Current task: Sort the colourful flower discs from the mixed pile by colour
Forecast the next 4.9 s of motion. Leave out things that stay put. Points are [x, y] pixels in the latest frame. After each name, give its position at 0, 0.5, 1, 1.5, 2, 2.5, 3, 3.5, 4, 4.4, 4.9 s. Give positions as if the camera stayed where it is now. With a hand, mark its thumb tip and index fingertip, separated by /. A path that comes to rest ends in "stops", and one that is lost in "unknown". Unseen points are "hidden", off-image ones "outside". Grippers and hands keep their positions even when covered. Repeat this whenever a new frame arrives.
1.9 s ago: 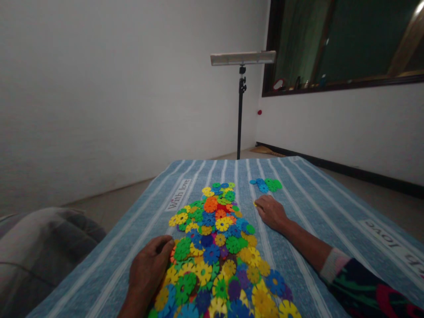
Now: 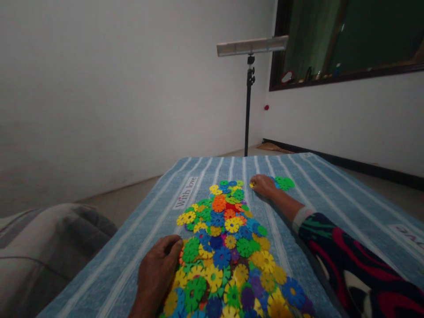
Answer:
pile of multicoloured flower discs: [226, 255] [226, 255] [226, 255] [226, 255] [226, 255] [226, 255] [227, 266] [224, 276] [223, 283] [219, 284] [217, 286]
left hand: [181, 242]/[182, 242] [181, 243]/[183, 243] [181, 243]/[183, 243] [181, 242]/[183, 242] [180, 242]/[182, 241] [181, 242]/[182, 241] [181, 240]/[183, 239] [187, 238]/[191, 235] [187, 237]/[191, 233] [189, 236]/[193, 233] [190, 235]/[192, 230]
right hand: [255, 187]/[251, 185] [255, 180]/[252, 176] [253, 181]/[250, 180] [251, 183]/[247, 181] [230, 194]/[235, 182] [213, 198]/[218, 201] [220, 214]/[221, 208] [219, 230]/[222, 224] [251, 266]/[250, 234] outside/[242, 253] [216, 257]/[221, 224]

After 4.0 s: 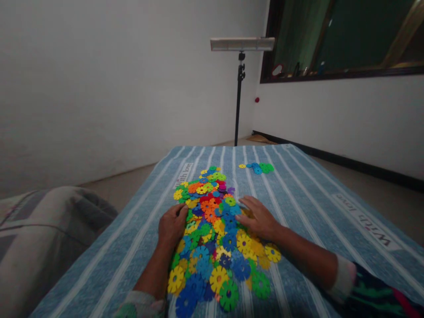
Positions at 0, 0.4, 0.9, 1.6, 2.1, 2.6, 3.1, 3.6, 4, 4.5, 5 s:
pile of multicoloured flower discs: [215, 234] [211, 237] [211, 235] [210, 234] [210, 231] [211, 227] [210, 221] [207, 224] [208, 224] [205, 226] [203, 227]
right hand: [234, 221]/[235, 203] [225, 258]/[229, 216] [210, 218]/[213, 197] outside/[209, 271] [203, 249]/[198, 224] outside/[184, 305] [195, 269]/[190, 259] [212, 242]/[208, 226] [235, 285]/[221, 237] [210, 242]/[205, 216] [217, 213]/[214, 207]

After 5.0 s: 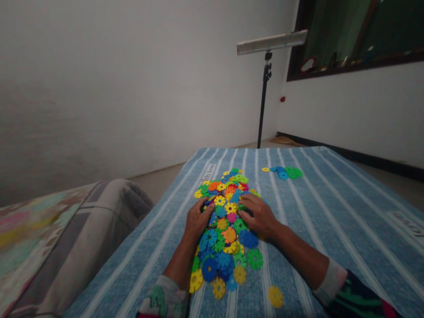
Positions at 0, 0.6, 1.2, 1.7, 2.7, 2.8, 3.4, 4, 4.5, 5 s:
yellow flower disc: hidden [229, 207] [233, 202] [264, 189] [262, 183] [262, 184] [265, 170] stops
right hand: [239, 213]/[237, 207] [230, 212]/[232, 211] [236, 202]/[235, 205] [266, 189]/[265, 186] [265, 187]/[264, 185] [267, 188]/[266, 187] [268, 174]/[264, 167] [266, 170]/[262, 167] [246, 180]/[242, 179] [225, 207]/[217, 208]

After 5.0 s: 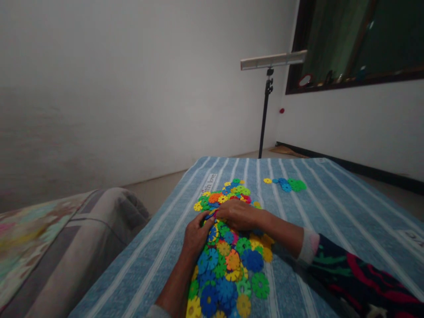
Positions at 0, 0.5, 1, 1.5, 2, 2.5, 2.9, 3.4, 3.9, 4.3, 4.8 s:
yellow flower disc: [222, 216] [221, 217] [267, 178] [266, 179] [267, 179] [268, 180] [268, 180] [268, 180] [268, 180] [268, 180] hidden
yellow flower disc: [223, 198] [223, 198] [223, 198] [223, 198] [223, 198] [223, 198] [223, 198] [223, 198] [222, 198] [229, 186] [267, 178]
right hand: [227, 221]/[219, 222] [225, 222]/[219, 219] [268, 181]/[264, 177] [267, 182]/[265, 177] [256, 189]/[253, 187] [233, 211]/[235, 212] [235, 211]/[236, 212] [235, 209]/[237, 212] [227, 202]/[219, 201] [233, 194]/[227, 189] [270, 181]/[267, 176]

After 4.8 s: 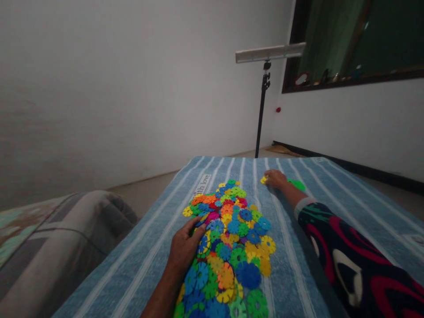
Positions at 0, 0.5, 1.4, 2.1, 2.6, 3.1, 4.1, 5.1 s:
right hand: [267, 182]/[264, 177] [264, 184]/[263, 180] [252, 220]/[246, 218] [264, 215]/[257, 214] [259, 214]/[257, 215] [253, 210]/[257, 216] [259, 210]/[256, 212] [257, 217]/[256, 221]

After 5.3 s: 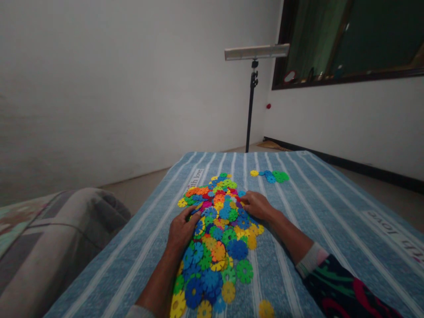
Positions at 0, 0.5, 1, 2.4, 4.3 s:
yellow flower disc: [243, 204] [244, 204] hidden hidden [247, 174]
right hand: [243, 205]/[243, 209] [243, 205]/[244, 208] [248, 201]/[248, 205] [236, 204]/[237, 208] [242, 168]/[243, 164]

